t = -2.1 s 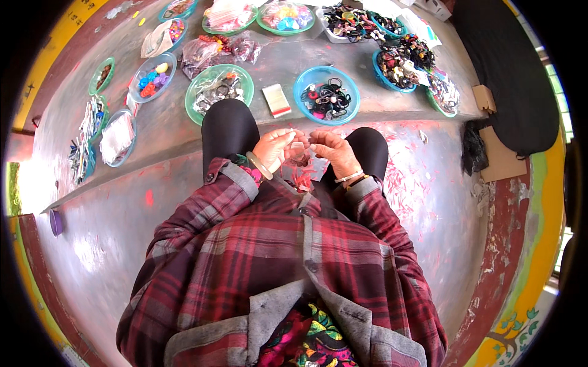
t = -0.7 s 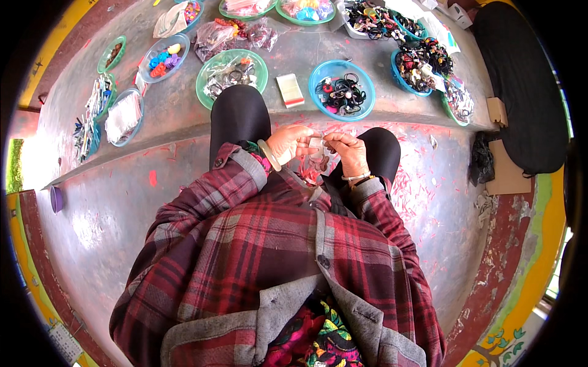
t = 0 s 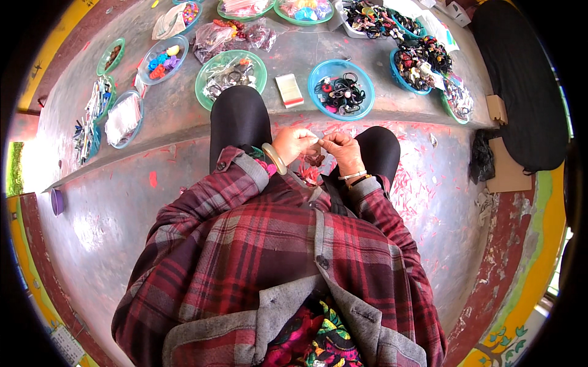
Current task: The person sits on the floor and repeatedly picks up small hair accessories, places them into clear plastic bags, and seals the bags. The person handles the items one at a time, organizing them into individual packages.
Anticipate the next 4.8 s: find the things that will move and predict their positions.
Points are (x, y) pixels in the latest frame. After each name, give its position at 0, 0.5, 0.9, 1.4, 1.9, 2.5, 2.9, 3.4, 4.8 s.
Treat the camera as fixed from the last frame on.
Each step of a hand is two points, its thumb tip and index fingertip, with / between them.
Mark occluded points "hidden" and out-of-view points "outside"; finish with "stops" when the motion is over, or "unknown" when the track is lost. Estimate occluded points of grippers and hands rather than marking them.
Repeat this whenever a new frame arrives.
clear plastic bag containing a hair tie: (314, 153) (315, 147) (246, 89) (218, 94) hidden hidden hidden hidden hidden
stack of plastic bags with red strip: (289, 90) (289, 90) (289, 90) (289, 90) (289, 90) (289, 90) (288, 89) (282, 95) (308, 134)
left hand: (313, 138)/(317, 140) (312, 136)/(315, 140) (223, 81)/(232, 79) (202, 103)/(206, 100) (206, 101)/(208, 101) (267, 98)/(272, 98) (283, 105)/(289, 107) (285, 104)/(290, 106) (308, 129)/(312, 124)
right hand: (322, 142)/(322, 141) (330, 141)/(331, 145) (353, 131)/(354, 138) (340, 132)/(341, 138) (330, 138)/(329, 143) (289, 113)/(297, 105) (289, 104)/(302, 95) (289, 103)/(297, 101) (324, 126)/(326, 128)

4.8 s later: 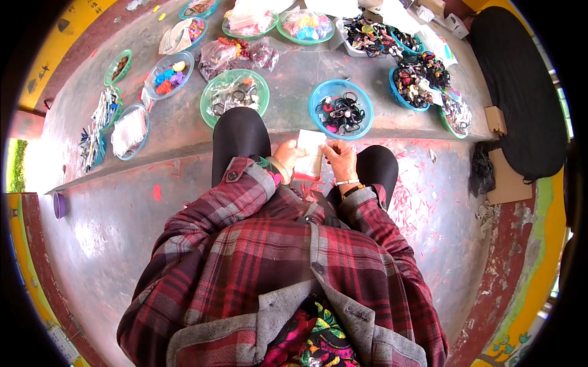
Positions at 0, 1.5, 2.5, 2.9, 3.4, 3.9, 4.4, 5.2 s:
stack of plastic bags with red strip: (309, 154) (309, 158) (303, 158) (289, 150) (286, 119) stops
empty clear plastic bag: hidden hidden hidden (331, 138) (320, 135) (313, 129) (307, 153) (311, 156)
left hand: (309, 149)/(312, 144) (312, 159)/(317, 150) (303, 163)/(307, 151) (291, 151)/(292, 145) (276, 122)/(271, 117) (316, 138)/(319, 137) (302, 149)/(305, 152) (306, 150)/(309, 151)
right hand: (324, 146)/(326, 148) (321, 154)/(322, 151) (322, 148)/(319, 147) (344, 140)/(341, 139) (335, 145)/(333, 143) (326, 146)/(323, 145) (318, 154)/(313, 157) (317, 158)/(314, 158)

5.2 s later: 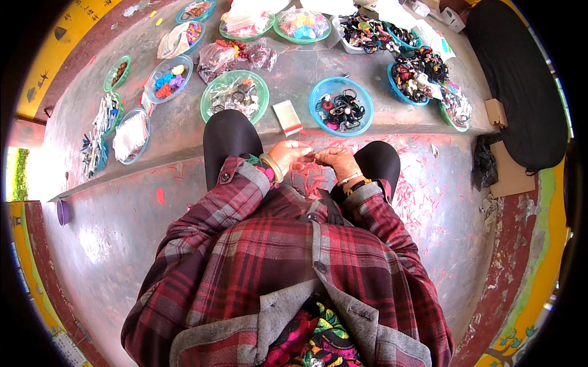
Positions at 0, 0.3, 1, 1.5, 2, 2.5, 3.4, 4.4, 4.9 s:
empty clear plastic bag: (312, 153) (312, 152) (312, 144) (312, 141) (314, 141) (312, 140) (307, 147) stops

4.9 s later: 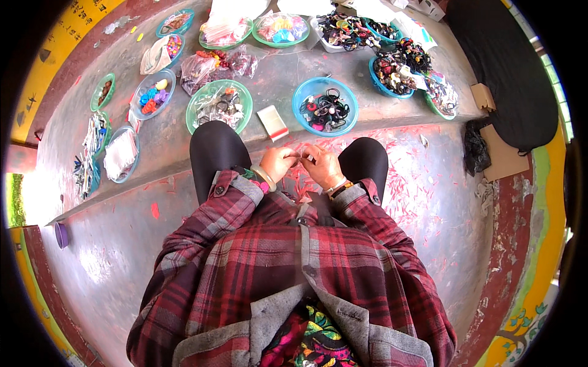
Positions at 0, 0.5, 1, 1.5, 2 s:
left hand: (296, 159)/(296, 158) (295, 166)/(298, 164) (289, 148)/(292, 147) stops
right hand: (302, 158)/(305, 155) (303, 160)/(303, 159) (314, 145)/(307, 148) (316, 147)/(307, 145) (320, 141)/(310, 142)

